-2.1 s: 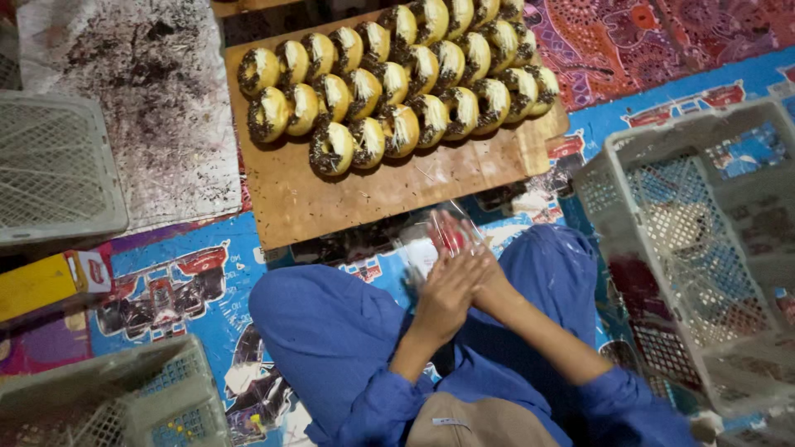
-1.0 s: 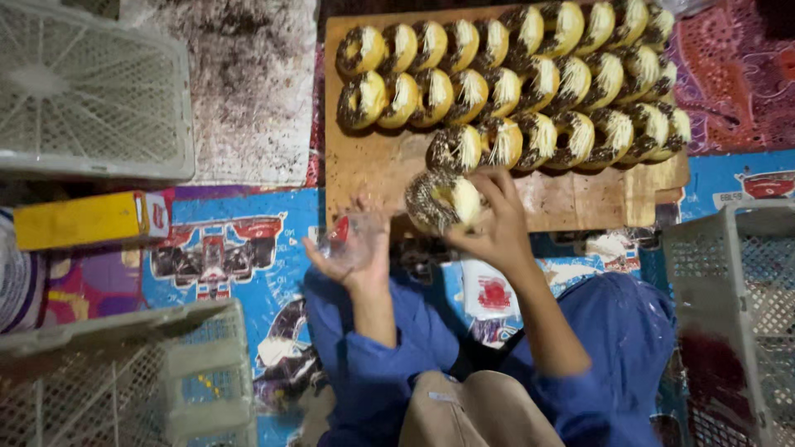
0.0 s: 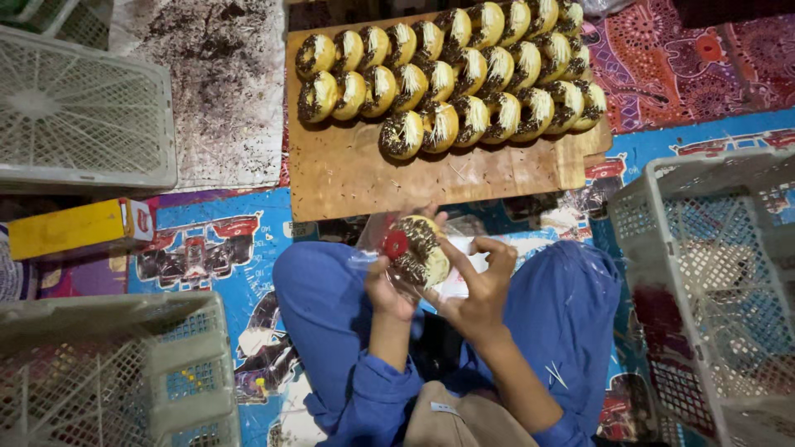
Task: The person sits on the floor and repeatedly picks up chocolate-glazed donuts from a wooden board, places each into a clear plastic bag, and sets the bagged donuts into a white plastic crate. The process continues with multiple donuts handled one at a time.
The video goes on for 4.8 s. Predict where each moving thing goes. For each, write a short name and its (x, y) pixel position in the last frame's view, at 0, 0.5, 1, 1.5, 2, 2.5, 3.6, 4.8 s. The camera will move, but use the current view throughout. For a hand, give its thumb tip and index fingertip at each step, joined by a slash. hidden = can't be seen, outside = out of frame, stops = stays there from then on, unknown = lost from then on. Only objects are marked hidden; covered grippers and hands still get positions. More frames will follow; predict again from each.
chocolate and cheese donut: (416, 252) (426, 261) (462, 336) (432, 306) (438, 255) (398, 317) (364, 273) (401, 227)
clear plastic bag with red logo: (404, 247) (422, 255) (464, 330) (434, 301) (438, 251) (397, 313) (364, 273) (401, 227)
clear plastic bag with red logo: hidden hidden hidden hidden hidden (461, 257) (467, 274) (507, 234)
left hand: (392, 262)/(420, 207) (414, 260)/(427, 231) (442, 297)/(453, 286) (417, 293)/(425, 278) (432, 303)/(369, 271) (365, 289)/(380, 292) (349, 293)/(344, 300) (512, 281)/(512, 250)
right hand: (420, 284)/(441, 239) (446, 309)/(437, 306) (446, 290)/(446, 265) (502, 267)/(497, 251) (427, 285)/(449, 234) (419, 283)/(395, 297) (436, 269)/(437, 266) (494, 254)/(497, 220)

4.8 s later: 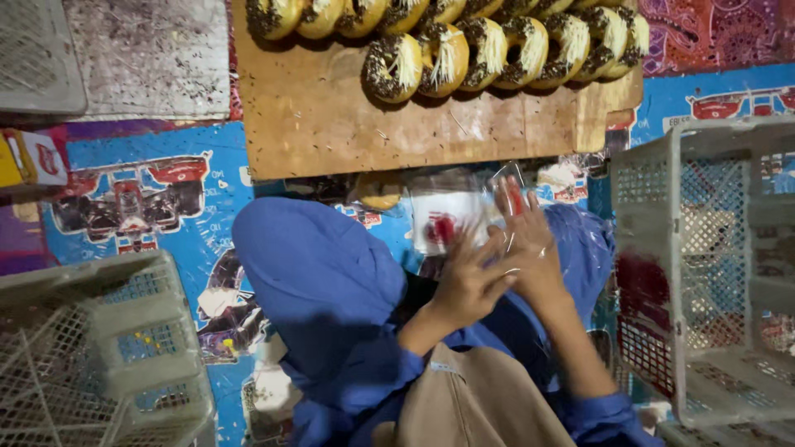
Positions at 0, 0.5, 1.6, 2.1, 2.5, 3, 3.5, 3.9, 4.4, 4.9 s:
chocolate and cheese donut: (393, 68) (393, 68) (468, 282) (460, 301) (466, 307) (393, 273) (407, 267) (410, 243) (463, 363) (446, 341)
clear plastic bag with red logo: (507, 209) (312, 222) (379, 224) (393, 241) (377, 248) (365, 251) (397, 251) (406, 241) (461, 355) (445, 337)
left hand: (511, 277)/(514, 238) (291, 210)/(301, 205) (347, 221)/(360, 188) (373, 241)/(370, 197) (359, 258)/(342, 203) (338, 246)/(343, 177) (384, 252)/(411, 193) (395, 236)/(422, 204) (446, 287)/(453, 279) (425, 289)/(431, 279)
right hand: (488, 231)/(498, 191) (398, 209)/(393, 165) (453, 305)/(497, 253) (439, 313)/(477, 250) (456, 313)/(498, 256) (404, 296)/(422, 234) (413, 288)/(436, 238) (448, 302)/(434, 306) (442, 288)/(455, 264) (449, 307)/(433, 282)

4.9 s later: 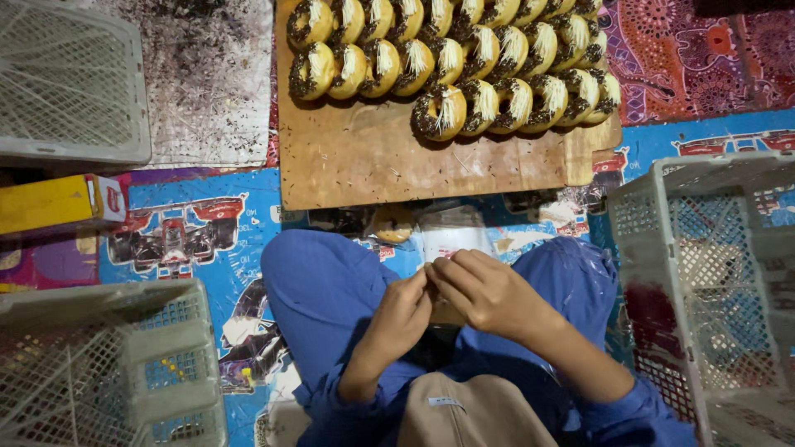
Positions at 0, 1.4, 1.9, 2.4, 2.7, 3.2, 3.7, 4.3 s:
chocolate and cheese donut: (447, 310) (380, 289) (344, 278) (394, 229) stops
chocolate and cheese donut: (439, 113) (439, 113) (439, 113) (439, 113) (439, 113) (439, 113) (439, 113) (424, 219)
clear plastic bag with red logo: (447, 310) (380, 289) (346, 278) (394, 229) stops
clear plastic bag with red logo: hidden (460, 255) (460, 255) (447, 250) (450, 238) (515, 207) (347, 216) (353, 192)
left hand: (432, 289)/(436, 280) (344, 249)/(349, 261) (322, 287)/(315, 294) (371, 227)/(362, 223) (437, 239)/(428, 227) (492, 266)/(493, 243) (320, 208)/(331, 203) (313, 203)/(334, 181)
right hand: (451, 296)/(436, 269) (399, 235)/(397, 245) (391, 284)/(395, 289) (452, 240)/(454, 235) (461, 260)/(462, 255) (479, 240)/(498, 191) (426, 189)/(427, 156) (421, 251)/(445, 199)

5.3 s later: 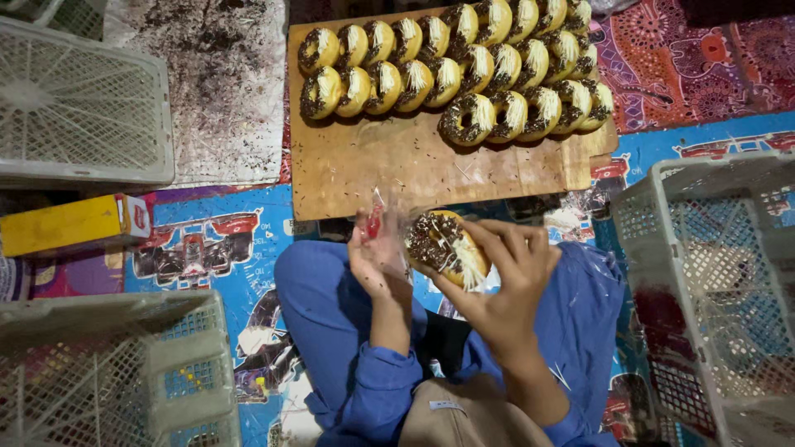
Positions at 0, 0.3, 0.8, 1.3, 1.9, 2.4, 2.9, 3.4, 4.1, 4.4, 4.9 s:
chocolate and cheese donut: (446, 248) (421, 245) (409, 235) (468, 323) (449, 310) (431, 252) (412, 304) (367, 282) (409, 226) stops
clear plastic bag with red logo: (383, 230) (403, 235) (404, 235) (470, 321) (453, 306) (433, 255) (414, 305) (367, 281) (409, 225) stops
clear plastic bag with red logo: hidden hidden hidden hidden hidden hidden (461, 256) (461, 256) (457, 256) (463, 243) (476, 210)
left hand: (354, 229)/(362, 210) (375, 236)/(382, 214) (396, 237)/(415, 218) (453, 291)/(453, 285) (432, 286)/(432, 290) (432, 290)/(398, 255) (379, 261)/(386, 267) (345, 285)/(342, 293) (391, 228)/(378, 223) (467, 246)/(457, 237) (436, 247)/(438, 208)
right hand: (432, 273)/(464, 227) (416, 272)/(438, 221) (432, 276)/(445, 242) (453, 272)/(453, 253) (489, 266)/(486, 249) (431, 282)/(454, 236) (436, 260)/(424, 268) (393, 288)/(393, 301) (463, 252)/(462, 246) (478, 272)/(476, 266) (458, 261)/(452, 220)

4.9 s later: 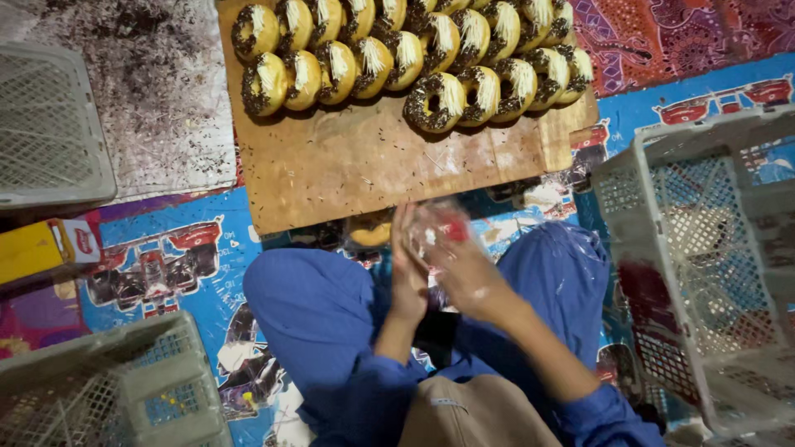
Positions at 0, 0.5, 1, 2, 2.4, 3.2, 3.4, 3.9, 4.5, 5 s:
chocolate and cheese donut: (435, 102) (435, 105) (403, 268) (425, 276) (401, 282) (433, 344) (449, 347) (448, 347) (394, 275) (388, 321)
clear plastic bag with red logo: (440, 232) (306, 237) (340, 240) (347, 268) (371, 285) (434, 359) (453, 362) (454, 357) (398, 282) (385, 328)
left hand: (403, 264)/(403, 215) (281, 239)/(295, 232) (309, 240)/(321, 225) (319, 259)/(340, 227) (329, 279)/(343, 245) (408, 296)/(424, 286) (431, 306)/(439, 302) (420, 319)/(422, 317) (402, 331)/(355, 290) (350, 285)/(357, 296)
right hand: (431, 272)/(420, 228) (442, 142)/(447, 58) (413, 298)/(445, 231) (426, 310)/(483, 235) (408, 319)/(435, 230) (419, 307)/(419, 294) (426, 311)/(433, 296) (453, 308)/(443, 291) (397, 302)/(406, 253) (413, 276)/(391, 281)

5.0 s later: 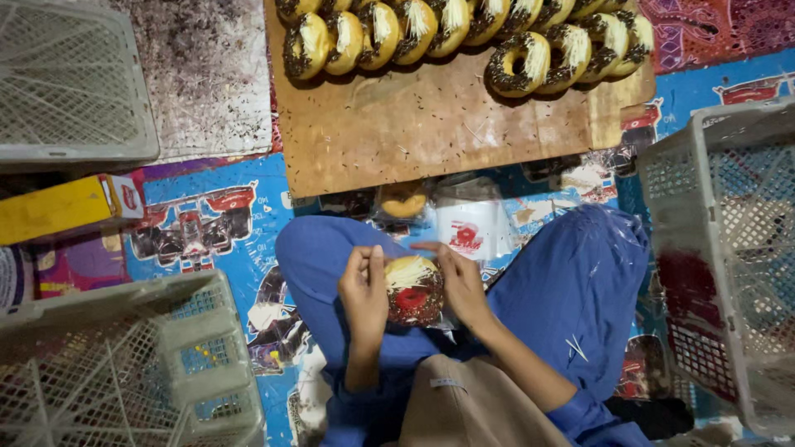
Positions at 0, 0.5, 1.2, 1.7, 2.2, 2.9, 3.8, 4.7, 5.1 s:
chocolate and cheese donut: hidden hidden hidden hidden (584, 319) outside (729, 145) (732, 165) (732, 165)
chocolate and cheese donut: hidden hidden hidden hidden (611, 296) outside (722, 149) (710, 168) (710, 168)
chocolate and cheese donut: (402, 200) (402, 200) hidden hidden (621, 273) outside (696, 157) (690, 171) (690, 171)
chocolate and cheese donut: (412, 291) (355, 239) (405, 205) (409, 218) (606, 253) outside (678, 161) (667, 172) (667, 172)
clear plastic bag with red logo: hidden hidden hidden hidden (584, 319) outside (729, 145) (732, 165) (732, 165)
clear plastic bag with red logo: hidden hidden hidden hidden (611, 296) outside (722, 149) (710, 168) (710, 168)
clear plastic bag with red logo: (402, 200) (402, 200) hidden hidden (621, 273) outside (696, 157) (690, 171) (690, 171)
clear plastic bag with red logo: (412, 293) (357, 241) (405, 205) (409, 218) (606, 253) outside (678, 161) (667, 172) (667, 172)
left hand: (377, 252)/(383, 263) (330, 263)/(330, 267) (386, 208)/(368, 209) (406, 205)/(401, 199) (593, 345)/(558, 231) (550, 195)/(536, 188) (517, 254)/(512, 256) (210, 216)/(230, 217) (316, 247)/(289, 238)
right hand: (440, 248)/(418, 252) (399, 246)/(397, 247) (412, 206)/(431, 204) (418, 217)/(415, 214) (575, 339)/(609, 261) (754, 201)/outside (681, 159)/(713, 135) (469, 225)/(475, 218) (464, 220)/(465, 212)

